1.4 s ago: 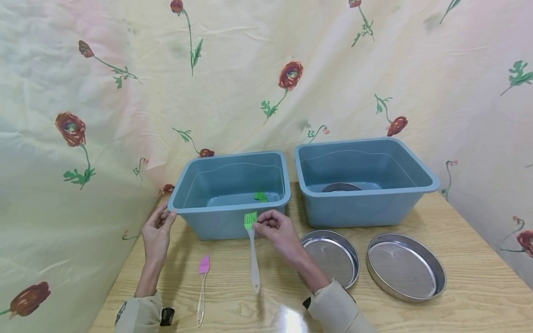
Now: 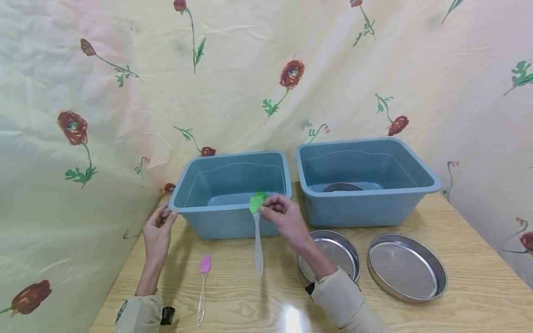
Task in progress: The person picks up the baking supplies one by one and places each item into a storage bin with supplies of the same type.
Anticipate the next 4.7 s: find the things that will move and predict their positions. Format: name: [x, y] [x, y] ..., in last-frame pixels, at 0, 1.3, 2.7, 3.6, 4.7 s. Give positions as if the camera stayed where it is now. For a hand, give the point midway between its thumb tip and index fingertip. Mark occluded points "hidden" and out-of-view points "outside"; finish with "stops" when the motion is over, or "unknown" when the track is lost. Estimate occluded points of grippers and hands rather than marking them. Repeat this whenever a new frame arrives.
green silicone brush with white handle: [257, 232] [257, 211] [258, 195] [259, 180] [260, 195]
right hand: [270, 208] [270, 187] [272, 174] [275, 158] [272, 177]

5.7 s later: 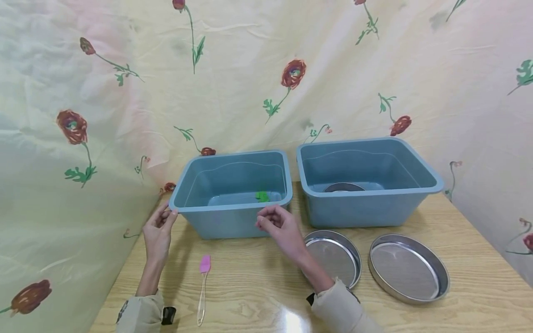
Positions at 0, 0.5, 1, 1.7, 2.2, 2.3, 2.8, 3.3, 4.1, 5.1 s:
right hand: [267, 216] [263, 228] [259, 234] [255, 240] [252, 242] [251, 243] [239, 251] [228, 258] [223, 262] [220, 267]

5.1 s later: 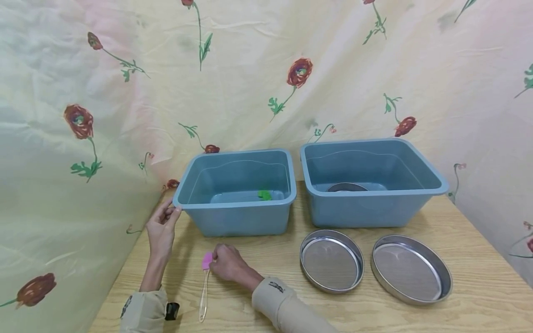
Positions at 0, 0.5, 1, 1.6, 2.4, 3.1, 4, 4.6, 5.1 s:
pink silicone brush with clear handle: [205, 285] [205, 285] [205, 285] [204, 286] [203, 288] [206, 286] [209, 281] [213, 277] [215, 277]
right hand: [223, 264] [223, 267] [219, 268] [220, 268] [218, 269] [216, 263] [220, 256] [224, 254] [225, 253]

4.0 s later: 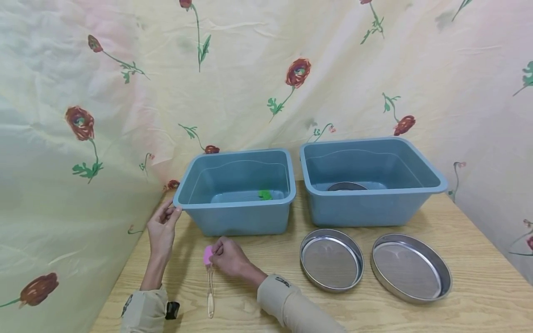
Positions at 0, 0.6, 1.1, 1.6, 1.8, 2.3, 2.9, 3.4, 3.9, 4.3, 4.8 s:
pink silicone brush with clear handle: [210, 280] [213, 276] [216, 276] [216, 275] [217, 273] [220, 271] [223, 266] [226, 260] [231, 253] [234, 246] [243, 232]
right hand: [221, 256] [224, 253] [225, 253] [227, 250] [228, 248] [231, 245] [236, 240] [239, 232] [245, 226] [249, 219] [259, 206]

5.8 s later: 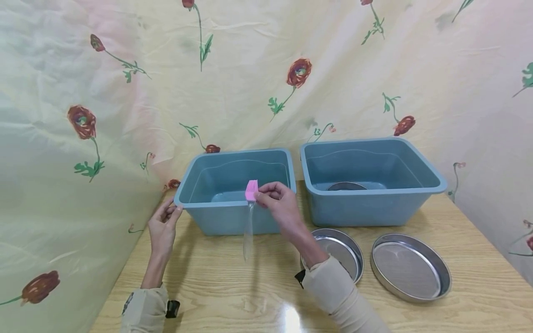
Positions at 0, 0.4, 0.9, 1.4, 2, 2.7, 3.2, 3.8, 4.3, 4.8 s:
pink silicone brush with clear handle: [250, 218] [252, 212] [257, 203] [260, 195] [262, 188] [260, 195] stops
right hand: [266, 193] [269, 187] [274, 178] [277, 172] [280, 166] [279, 156] [279, 162] [286, 180] [296, 194] [315, 203]

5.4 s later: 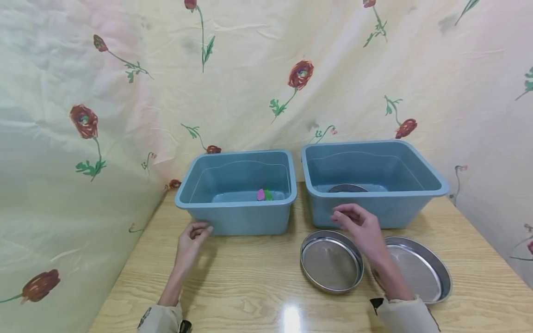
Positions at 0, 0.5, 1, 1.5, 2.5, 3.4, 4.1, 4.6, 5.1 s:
left hand: [217, 225] [255, 235] [277, 243] [286, 247] [300, 256] [306, 256] [311, 256] stops
right hand: [344, 212] [372, 216] [404, 219] [446, 213] [460, 196] [453, 189] stops

